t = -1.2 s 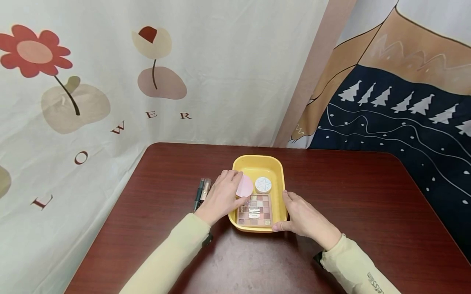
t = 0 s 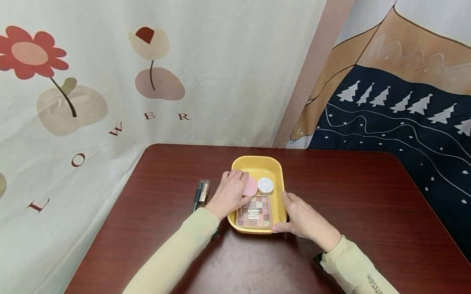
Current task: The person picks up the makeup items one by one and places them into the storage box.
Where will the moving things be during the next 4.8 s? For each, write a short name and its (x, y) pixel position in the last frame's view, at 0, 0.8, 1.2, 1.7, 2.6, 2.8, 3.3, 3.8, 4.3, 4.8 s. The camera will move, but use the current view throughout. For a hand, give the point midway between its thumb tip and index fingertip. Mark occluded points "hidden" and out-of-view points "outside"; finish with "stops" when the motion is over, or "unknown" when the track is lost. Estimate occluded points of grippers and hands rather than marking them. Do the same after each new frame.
left hand: (243, 187) (244, 186) (244, 186) (240, 186) (224, 181) (220, 180) (210, 182) (202, 187) (199, 191) (201, 192)

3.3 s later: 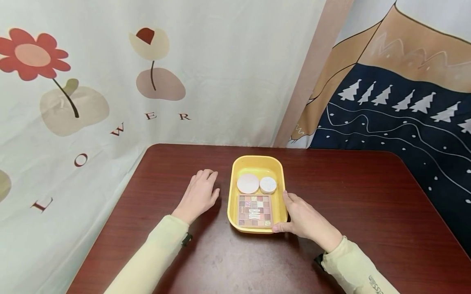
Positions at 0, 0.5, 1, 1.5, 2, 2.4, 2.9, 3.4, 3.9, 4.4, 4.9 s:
small rose-gold lipstick tube: (206, 190) (206, 190) (207, 187) (209, 189) (212, 190) (212, 190) (215, 189) (220, 183) (224, 177) (232, 175) (240, 175)
left hand: (210, 181) (203, 187) (200, 191) (202, 192) (204, 195) (203, 195) (206, 192) (210, 186) (214, 178) (224, 176) (231, 177)

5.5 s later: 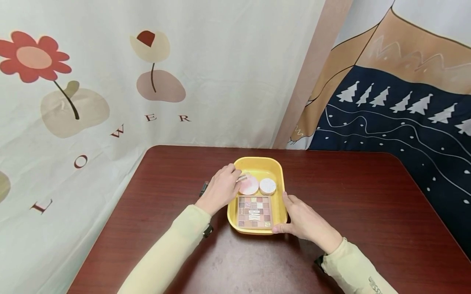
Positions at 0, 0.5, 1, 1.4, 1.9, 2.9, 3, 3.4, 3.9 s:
small rose-gold lipstick tube: (241, 178) (245, 176) (247, 175) (249, 174) stops
left hand: (234, 179) (238, 177) (240, 176) (240, 175) (241, 173) (240, 172) (240, 172) (238, 177) (232, 178)

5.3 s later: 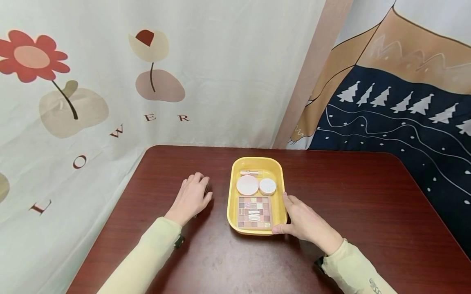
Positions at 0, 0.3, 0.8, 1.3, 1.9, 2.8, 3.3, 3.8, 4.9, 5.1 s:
black makeup pen: (203, 191) (203, 191) (204, 192) (205, 191) (207, 190) (214, 187) (222, 185) (232, 189) (256, 193) (259, 195)
left hand: (202, 187) (199, 191) (197, 193) (196, 194) (197, 192) (206, 188) (213, 187) (222, 189) (245, 194) (250, 196)

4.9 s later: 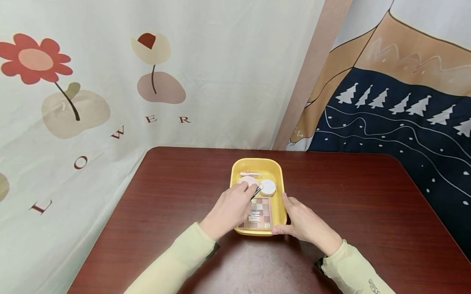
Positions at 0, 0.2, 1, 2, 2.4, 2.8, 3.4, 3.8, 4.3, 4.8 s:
black makeup pen: (255, 194) (258, 195) (268, 199) (273, 202) (274, 206) (275, 210) stops
left hand: (245, 195) (249, 196) (262, 200) (268, 205) (268, 205) (267, 206) (266, 206) (263, 210) (259, 210) (255, 209)

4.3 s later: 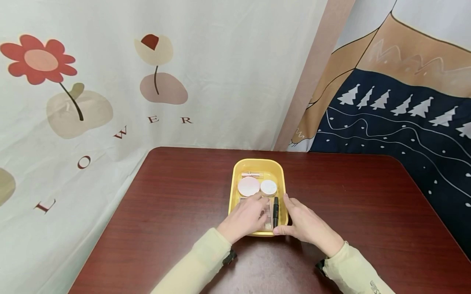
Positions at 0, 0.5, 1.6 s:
left hand: (260, 211) (256, 210) (243, 211)

